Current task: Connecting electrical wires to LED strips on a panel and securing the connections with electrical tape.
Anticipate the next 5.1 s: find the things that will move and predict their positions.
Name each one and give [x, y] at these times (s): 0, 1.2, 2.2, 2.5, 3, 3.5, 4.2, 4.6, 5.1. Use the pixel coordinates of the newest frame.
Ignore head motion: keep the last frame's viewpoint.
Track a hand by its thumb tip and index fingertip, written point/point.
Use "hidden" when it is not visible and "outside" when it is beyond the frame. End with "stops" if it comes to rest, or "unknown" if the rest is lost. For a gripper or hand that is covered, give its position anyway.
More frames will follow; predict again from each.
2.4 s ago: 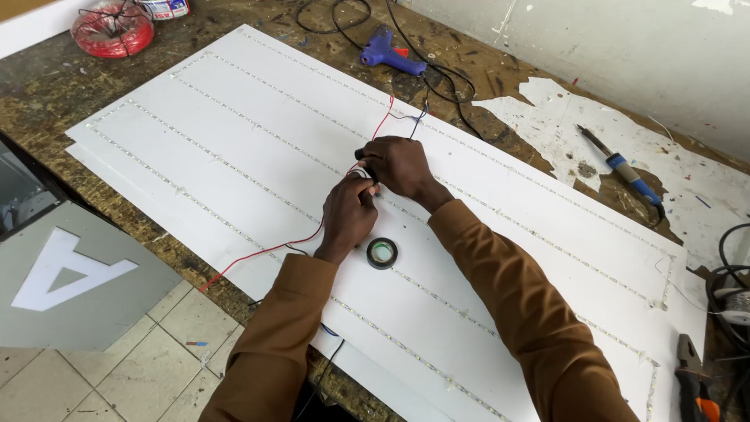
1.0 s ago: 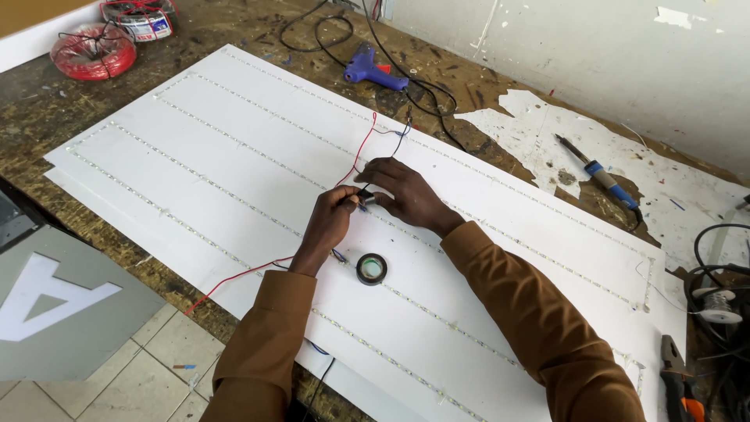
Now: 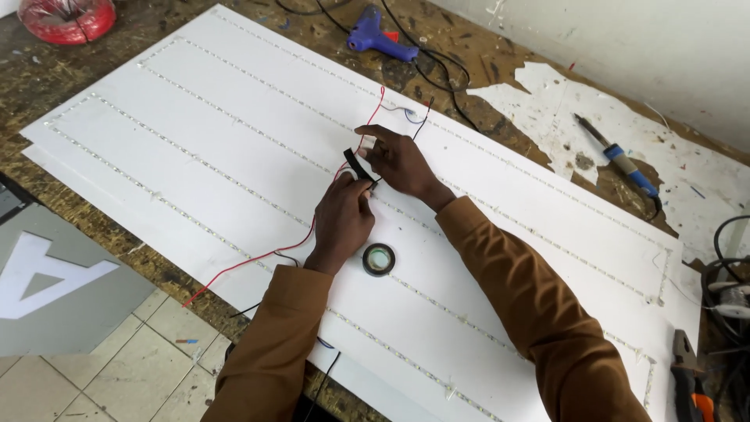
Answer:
strip of black tape: [356, 166] [368, 176] [361, 169] [375, 170] [359, 162] [356, 167] [374, 180] [363, 177] [349, 173]
left hand: [365, 195]/[370, 186] [361, 190]/[369, 193] [367, 191]/[372, 183] [359, 182]/[363, 173] [348, 165]/[354, 170] [356, 161]/[355, 174] [359, 181]/[362, 175] [369, 167]/[367, 168] [354, 172]/[357, 174]
right hand: [362, 153]/[355, 134] [373, 168]/[358, 168] [383, 171]/[369, 163] [383, 171]/[368, 158] [380, 166]/[371, 151] [372, 174]/[369, 176] [383, 171]/[375, 175] [380, 169]/[378, 169] [368, 176]/[363, 172]

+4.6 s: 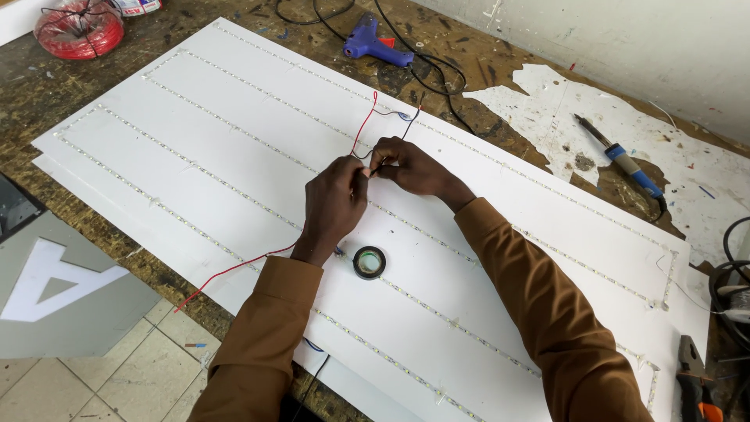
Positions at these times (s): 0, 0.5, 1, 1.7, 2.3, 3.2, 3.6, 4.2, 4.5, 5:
long black wire: [368, 178] [354, 186] [359, 189] [358, 186] [356, 182] stops
left hand: [363, 172]/[361, 173] [349, 177]/[353, 180] [347, 189]/[354, 176] [351, 175]/[356, 188] [346, 184]/[341, 164] [349, 186]/[357, 194] [355, 187]/[360, 186] [350, 183]/[360, 179] [346, 183]/[360, 181] [356, 187]/[360, 194]
right hand: [374, 174]/[372, 174] [361, 181]/[356, 177] [369, 175]/[368, 182] [367, 180]/[362, 180] [360, 178]/[359, 179] [363, 173]/[357, 173] [366, 168]/[355, 168] [374, 167]/[354, 140] [366, 174]/[358, 160] [363, 166]/[363, 171]

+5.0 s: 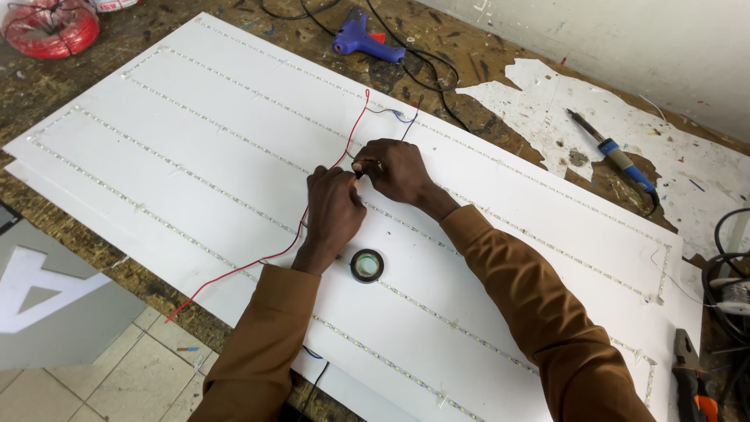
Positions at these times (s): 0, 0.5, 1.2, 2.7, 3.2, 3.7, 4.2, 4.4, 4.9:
roll of black electrical tape: [367, 265] [367, 265] [367, 265] [367, 265] hidden hidden hidden hidden [342, 248]
long black wire: [356, 178] [362, 176] [351, 179] [367, 174] [368, 177] [403, 154] [373, 189] [358, 172] [337, 213]
left hand: [352, 186]/[355, 193] [354, 187]/[359, 178] [346, 179]/[357, 179] [353, 186]/[360, 164] [357, 181]/[347, 182] unknown
right hand: [359, 165]/[359, 170] [363, 167]/[353, 166] [364, 172]/[358, 169] [369, 172]/[364, 175] [371, 183]/[357, 182] [367, 174]/[359, 171] [376, 223]/[376, 216] [378, 272]/[359, 248] [340, 274]/[336, 226]

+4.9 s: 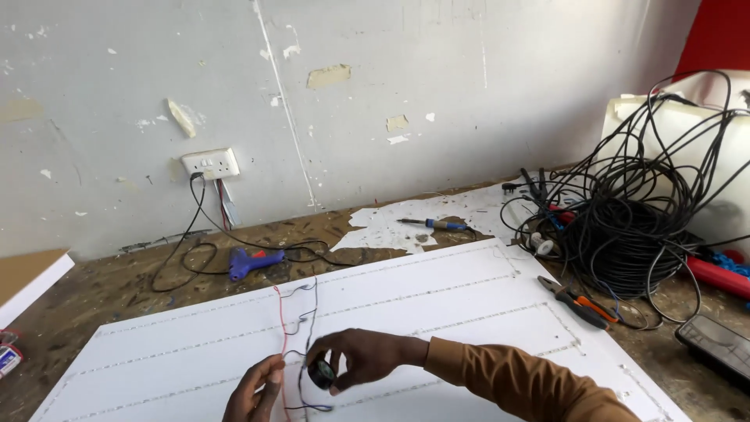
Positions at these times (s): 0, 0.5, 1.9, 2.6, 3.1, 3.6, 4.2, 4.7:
roll of black electrical tape: [321, 374] [300, 356] [268, 398] [282, 377] [295, 370] [304, 356] [293, 339] [312, 324]
right hand: [332, 392]/[308, 364] [286, 358]/[291, 344] [277, 404]/[270, 392] [292, 380]/[291, 373] [305, 375]/[306, 372] [319, 362]/[317, 361] [301, 384]/[305, 392] [324, 373]/[323, 384]

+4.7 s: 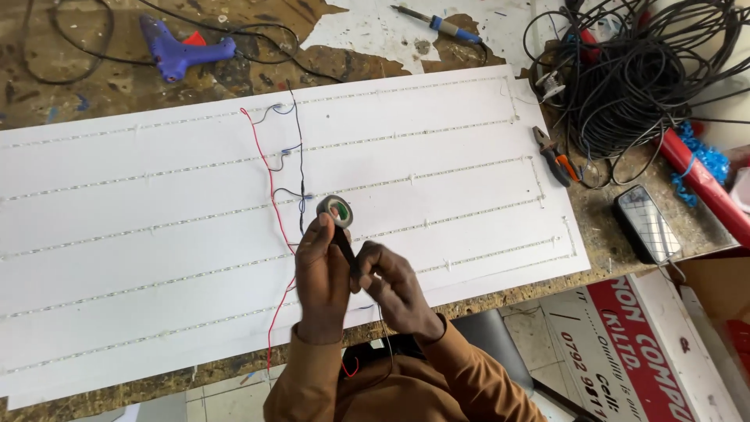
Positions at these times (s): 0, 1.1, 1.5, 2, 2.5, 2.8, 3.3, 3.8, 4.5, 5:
roll of black electrical tape: [335, 211] [274, 182] [275, 189] [244, 211] [205, 198] [181, 219] [201, 238] stops
strip of black tape: [346, 247] [323, 237] [289, 238] [277, 238] [301, 283] [323, 267] [305, 271] [292, 286] [257, 319] [259, 307]
left hand: [331, 219]/[335, 215] [288, 193]/[281, 195] [286, 205]/[282, 198] [269, 222]/[265, 214] [213, 195]/[221, 210] [198, 221]/[189, 233] [285, 260]/[275, 248] [279, 264]/[281, 268] [236, 308]/[249, 312] [229, 304]/[236, 310]
right hand: [364, 273]/[361, 279] [365, 273]/[357, 269] [284, 252]/[282, 178] [272, 224]/[262, 232] [293, 262]/[281, 265] [322, 243]/[309, 241] [299, 261]/[287, 254] [286, 280]/[273, 257] [236, 305]/[237, 327] [268, 304]/[256, 309]

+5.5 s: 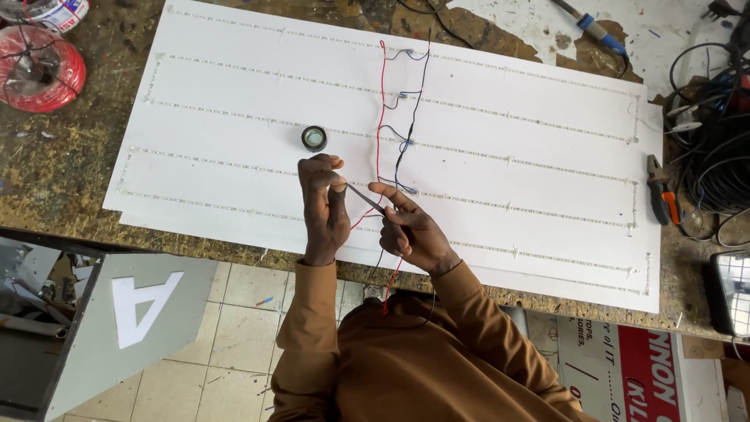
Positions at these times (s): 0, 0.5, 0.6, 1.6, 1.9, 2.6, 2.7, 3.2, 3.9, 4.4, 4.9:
strip of black tape: [368, 200] [403, 201] [407, 203] [379, 216] [390, 215] [385, 216] [384, 214] [380, 218] [386, 219] [375, 212] [371, 207]
left hand: [339, 179]/[344, 184] [402, 197]/[403, 203] [409, 199]/[412, 203] [366, 213]/[371, 211] [378, 219]/[382, 216] [379, 224]/[384, 222] [380, 223]/[386, 221] [382, 221]/[375, 210] [374, 220]/[384, 215] [372, 219]/[379, 219] [370, 216]/[377, 210]
right hand: [389, 209]/[371, 186] [464, 187]/[414, 169] [443, 188]/[402, 178] [387, 220]/[384, 222] [395, 216]/[390, 222] [388, 217]/[384, 222] [389, 217]/[385, 223] [389, 219]/[386, 222] [392, 222]/[387, 230] [374, 205]/[370, 210] [370, 198]/[367, 211]

